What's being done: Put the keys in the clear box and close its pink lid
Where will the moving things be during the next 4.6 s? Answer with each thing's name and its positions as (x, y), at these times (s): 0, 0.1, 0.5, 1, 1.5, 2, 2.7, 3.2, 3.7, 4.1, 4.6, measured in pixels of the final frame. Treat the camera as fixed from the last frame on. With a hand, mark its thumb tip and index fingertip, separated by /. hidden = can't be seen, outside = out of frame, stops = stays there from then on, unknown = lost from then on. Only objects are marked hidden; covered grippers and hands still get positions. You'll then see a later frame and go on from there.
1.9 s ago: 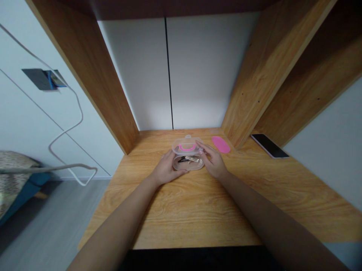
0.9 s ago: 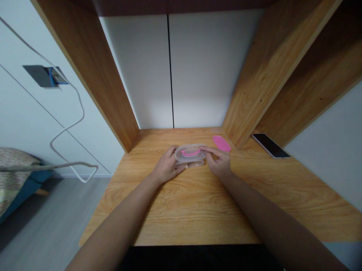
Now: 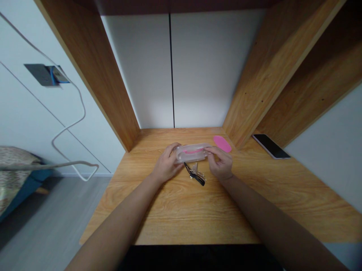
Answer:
clear plastic box with hinged lid and pink handle: (191, 154) (191, 153) (189, 151) (186, 147) (184, 147) stops
long black hair clip: (195, 175) (195, 175) (195, 175) (195, 175) (195, 175) (195, 175) (188, 170) (187, 171) (187, 171) (185, 172) (183, 173)
left hand: (183, 163)/(185, 149) (183, 162)/(184, 148) (184, 163)/(183, 145) (184, 162)/(178, 145) (183, 160)/(176, 144) stops
right hand: (209, 153)/(203, 150) (209, 153)/(203, 150) (206, 150)/(202, 143) (203, 151)/(200, 141) (200, 156)/(194, 152) (193, 182)/(190, 176) (191, 167)/(188, 167) (189, 169)/(184, 167) (190, 171)/(184, 170) (187, 175)/(184, 170) (187, 175)/(180, 167)

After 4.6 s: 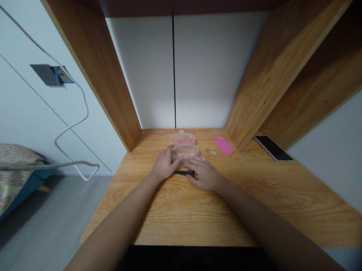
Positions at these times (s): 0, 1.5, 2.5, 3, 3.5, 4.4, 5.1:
long black hair clip: (184, 173) (184, 177) (184, 172) (183, 174) (186, 167) (189, 153) (190, 157)
right hand: (188, 176)/(181, 168) (187, 175)/(181, 175) (188, 172)/(185, 172) (191, 172)/(186, 174) (195, 166)/(188, 168) (197, 158)/(192, 155) (196, 159)/(192, 156)

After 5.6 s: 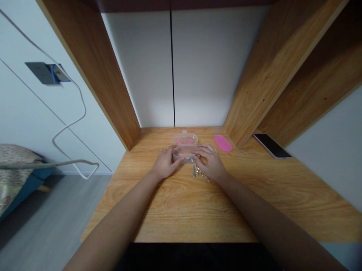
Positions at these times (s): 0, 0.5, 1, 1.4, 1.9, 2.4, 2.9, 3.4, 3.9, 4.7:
silver metal hair clip: (194, 172) (194, 172) (194, 172) (192, 171) (190, 173) (188, 172) (189, 172) (188, 170) (188, 168) (194, 152)
right hand: (196, 157)/(191, 153) (204, 154)/(198, 145) (193, 167)/(191, 163) (190, 179)/(183, 166) (191, 177)/(187, 168) (190, 174)/(189, 173) (191, 174)/(186, 172) (191, 171)/(185, 170) (191, 169)/(184, 167) (197, 156)/(194, 149)

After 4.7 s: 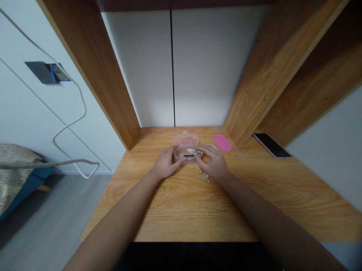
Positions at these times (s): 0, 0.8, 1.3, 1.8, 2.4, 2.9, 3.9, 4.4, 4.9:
silver metal hair clip: (194, 151) (191, 155) (182, 152) stops
beaded metal hair clip: (204, 174) (204, 174) (204, 174) (196, 166) (201, 167) (198, 165) stops
right hand: (197, 155)/(194, 148) (198, 153)/(194, 149) (199, 163)/(195, 159) (191, 168)/(187, 166) (196, 169)/(192, 167) (192, 169)/(189, 165) (195, 168)/(192, 168) stops

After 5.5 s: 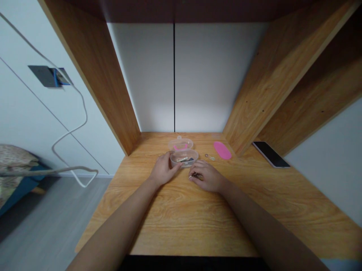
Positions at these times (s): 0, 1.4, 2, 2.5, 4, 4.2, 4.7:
clear plastic box with hinged lid and pink handle: (183, 154) (189, 159) (189, 159) (188, 161) (183, 158) stops
pink oval lid: (222, 151) (219, 151) (219, 149) (190, 151) (187, 162) stops
beaded metal hair clip: (196, 175) (195, 166) (195, 166) hidden hidden hidden hidden
left hand: (182, 164)/(177, 153) (186, 171)/(182, 157) (185, 170)/(181, 157) (185, 167)/(180, 157) (190, 174)/(186, 154) stops
right hand: (191, 178)/(190, 178) (216, 152)/(214, 145) (222, 156)/(222, 155) (205, 157)/(202, 156) (191, 172)/(188, 156) stops

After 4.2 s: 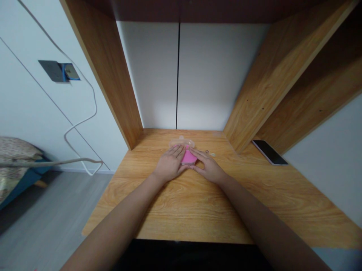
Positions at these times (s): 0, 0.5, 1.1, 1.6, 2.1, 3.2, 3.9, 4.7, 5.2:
small metal ring: (207, 152) (207, 152) (207, 152) (206, 152) (205, 155) (201, 155) (200, 156) stops
right hand: (191, 167)/(189, 150) (191, 166)/(188, 150) (206, 154)/(202, 145) (208, 156)/(207, 152) (206, 155)/(205, 155) (203, 156)/(203, 156) (201, 158)/(199, 155) (200, 159)/(199, 158) (199, 160)/(199, 158)

